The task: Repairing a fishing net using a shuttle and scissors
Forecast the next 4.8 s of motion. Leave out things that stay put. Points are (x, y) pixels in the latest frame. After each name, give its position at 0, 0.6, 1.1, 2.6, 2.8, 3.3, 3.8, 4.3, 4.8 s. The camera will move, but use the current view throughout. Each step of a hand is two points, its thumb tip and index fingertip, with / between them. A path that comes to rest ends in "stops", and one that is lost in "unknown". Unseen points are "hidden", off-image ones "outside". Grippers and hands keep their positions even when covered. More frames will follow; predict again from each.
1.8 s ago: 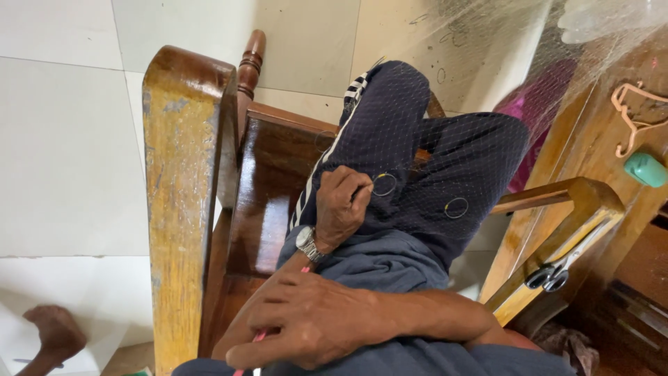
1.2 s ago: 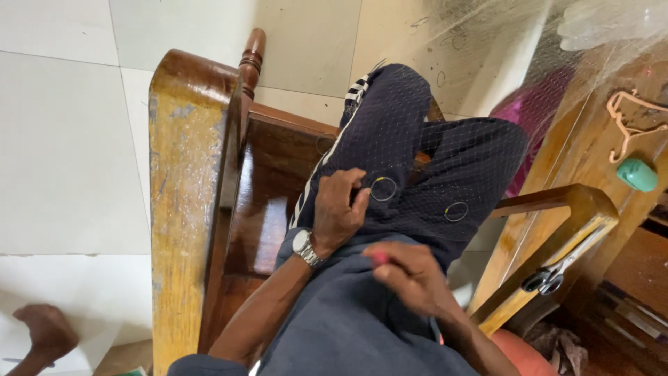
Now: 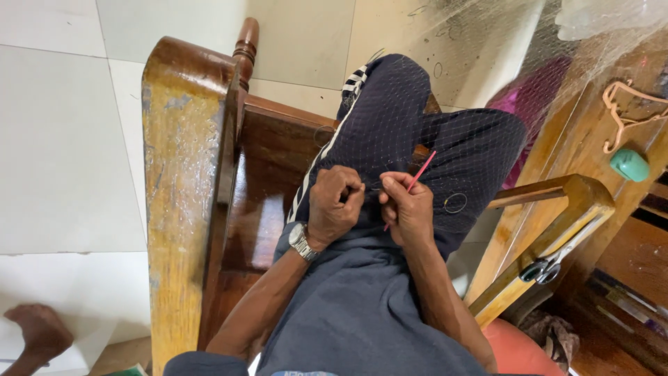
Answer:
pink netting shuttle: (412, 186) (415, 185) (417, 186) (414, 186) (415, 186) (421, 184) (420, 184) (418, 185) (441, 188)
left hand: (365, 183)/(361, 188) (366, 180)/(370, 169) (370, 182)/(373, 169) (371, 181)/(372, 169) (370, 182)/(371, 168) (370, 181)/(369, 169) (369, 181)/(368, 167) (371, 178)/(370, 172) (372, 186)/(371, 183)
right hand: (385, 180)/(384, 176) (391, 178)/(387, 175) (393, 179)/(388, 176) (390, 181)/(384, 180) (392, 180)/(386, 179) (398, 175)/(392, 174) (395, 179)/(390, 178) (394, 178)/(389, 176) (431, 197)/(423, 183)

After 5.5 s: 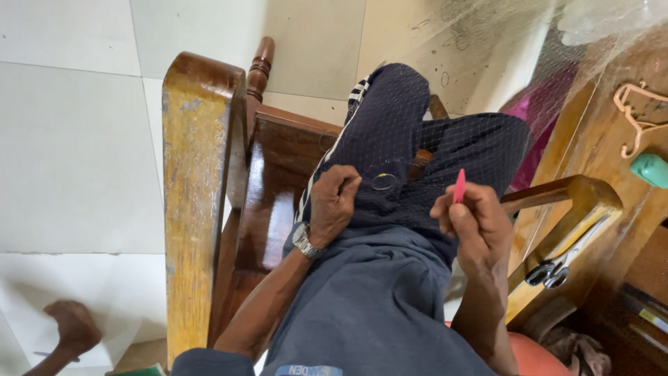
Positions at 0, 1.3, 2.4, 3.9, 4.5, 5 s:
pink netting shuttle: (458, 196) (421, 145) (391, 111) (369, 148) (358, 161) (352, 190)
translucent fishing net with rings: (472, 104) outside (546, 46) (532, 45) stops
left hand: (358, 177)/(357, 177) (356, 156)/(357, 158) (358, 154)/(357, 156) (351, 148)/(350, 150) (347, 148)/(346, 149) (345, 147)/(346, 147)
right hand: (455, 205)/(448, 189) (447, 136)/(428, 139) (387, 118)/(382, 121) (362, 160)/(362, 152) (354, 142)/(354, 148) (359, 170)/(352, 174)

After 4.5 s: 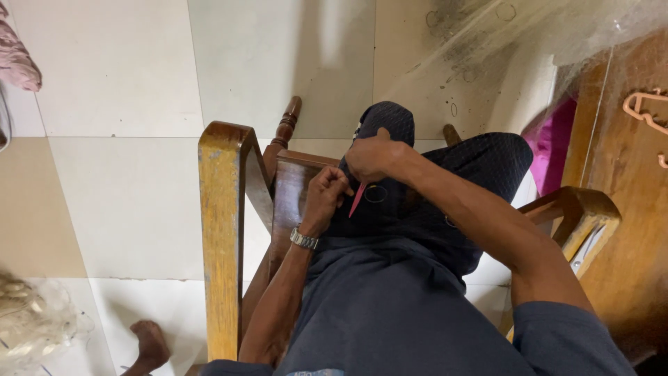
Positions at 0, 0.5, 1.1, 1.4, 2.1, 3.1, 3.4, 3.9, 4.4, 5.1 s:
pink netting shuttle: (361, 190) (350, 215) (492, 290) (531, 267) (407, 295) (410, 201) (407, 191) stops
translucent fishing net with rings: (488, 78) (488, 79) (484, 97) (477, 99) (469, 105) (473, 109) (464, 107) (450, 112) stops
left hand: (345, 179)/(344, 181) (344, 178)/(344, 179) (359, 200)/(357, 191) (362, 196)/(360, 187) (364, 205)/(361, 201) (370, 209)/(377, 205) (370, 210)/(378, 207) (376, 207)/(382, 205) (372, 209)/(380, 206) (367, 208)/(374, 205)
right hand: (356, 175)/(357, 179) (355, 197)/(349, 200) (478, 295)/(461, 292) (518, 269)/(504, 261) (396, 296)/(392, 306) (388, 193)/(391, 177) (383, 183)/(381, 182) (381, 186)/(378, 185) (393, 170)/(385, 172) (386, 182)/(386, 183)

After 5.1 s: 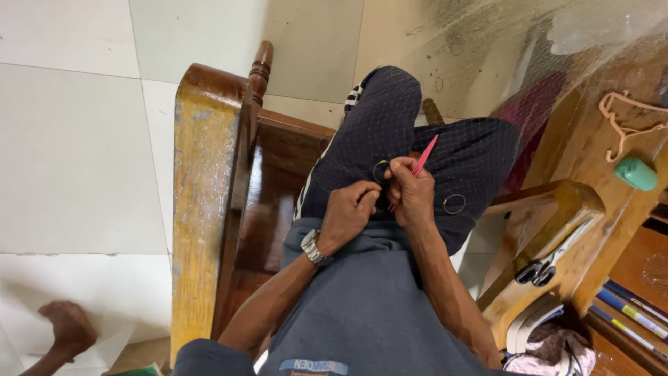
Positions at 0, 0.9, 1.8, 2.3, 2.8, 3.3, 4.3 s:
pink netting shuttle: (416, 169) (416, 170) (392, 204) (388, 202) (385, 199) (385, 202) (396, 210)
translucent fishing net with rings: (476, 90) (476, 91) (485, 93) (486, 91) (483, 90) (486, 93) (522, 97)
left hand: (375, 192)/(382, 189) (376, 193)/(383, 189) (383, 195)/(392, 190) (382, 197)/(390, 189) (383, 199)/(388, 194) (385, 194)/(386, 202) (390, 196)/(392, 201)
right hand: (394, 163)/(393, 163) (394, 162)/(394, 161) (396, 209)/(392, 202) (393, 208)/(389, 205) (389, 210)/(385, 206) (393, 211)/(390, 202) (534, 284)/(555, 268)

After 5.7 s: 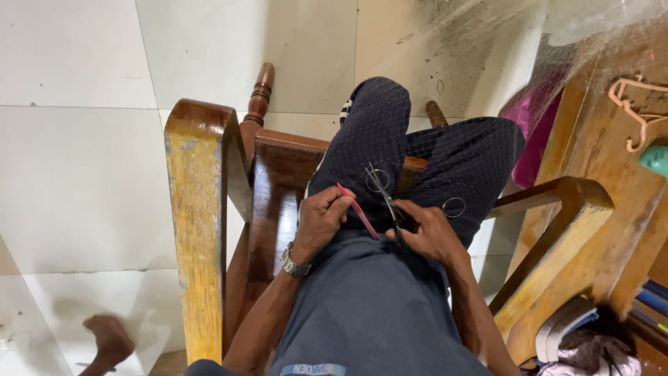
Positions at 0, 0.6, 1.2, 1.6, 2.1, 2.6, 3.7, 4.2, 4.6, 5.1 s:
pink netting shuttle: (358, 211) (356, 211) (356, 213) (355, 214) (322, 223) (355, 161) (338, 163) (329, 152) (332, 151) (334, 157)
black-handled scissors: (388, 203) (383, 197) (381, 195) (382, 196) (404, 212) (406, 210) (393, 210) (387, 215) (374, 207) (362, 194)
left hand: (349, 196)/(355, 199) (349, 196)/(353, 198) (348, 198)/(354, 201) (347, 200)/(353, 202) (318, 197)/(328, 199) (369, 165)/(360, 159) (351, 161)/(352, 163) stops
right hand: (386, 233)/(389, 202) (384, 224)/(382, 191) (379, 222)/(380, 195) (378, 219)/(380, 194) (400, 242)/(402, 215) (397, 238)/(400, 211) (390, 241)/(390, 214) (397, 241)/(378, 229) (382, 225)/(364, 217) (358, 213)/(350, 203)

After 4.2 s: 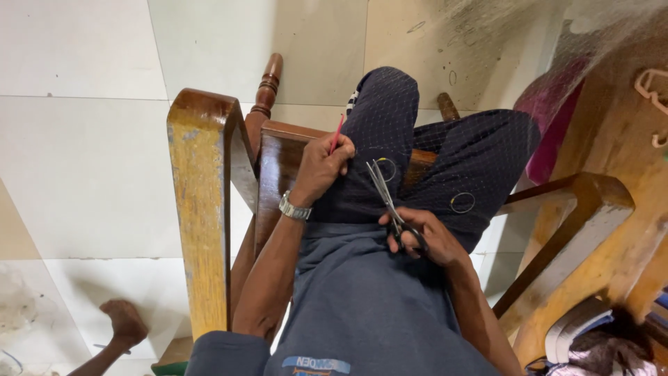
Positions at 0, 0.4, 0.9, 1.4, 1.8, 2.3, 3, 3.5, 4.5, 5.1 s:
pink netting shuttle: (334, 143) (336, 142) (338, 148) (331, 143) (330, 159) (325, 195) (388, 213) (459, 197) (411, 152) (416, 165)
black-handled scissors: (390, 208) (378, 200) (367, 187) (391, 208) (605, 256) (585, 250) stops
left hand: (353, 146)/(352, 154) (355, 146)/(354, 153) (355, 150)/(355, 155) (350, 145)/(351, 151) (349, 148)/(349, 152) (342, 195)/(347, 202) (399, 209)/(421, 194) (359, 208)/(360, 195) (365, 181)/(367, 174) (371, 158)/(373, 143)
right hand: (401, 235)/(383, 222) (385, 218)/(369, 210) (361, 206)/(354, 195) (381, 239)/(377, 216) (568, 258)/(612, 254) (566, 268)/(594, 259) (390, 226)/(388, 220) (435, 201)/(438, 200) (386, 146)/(383, 147) (389, 164)/(392, 167)

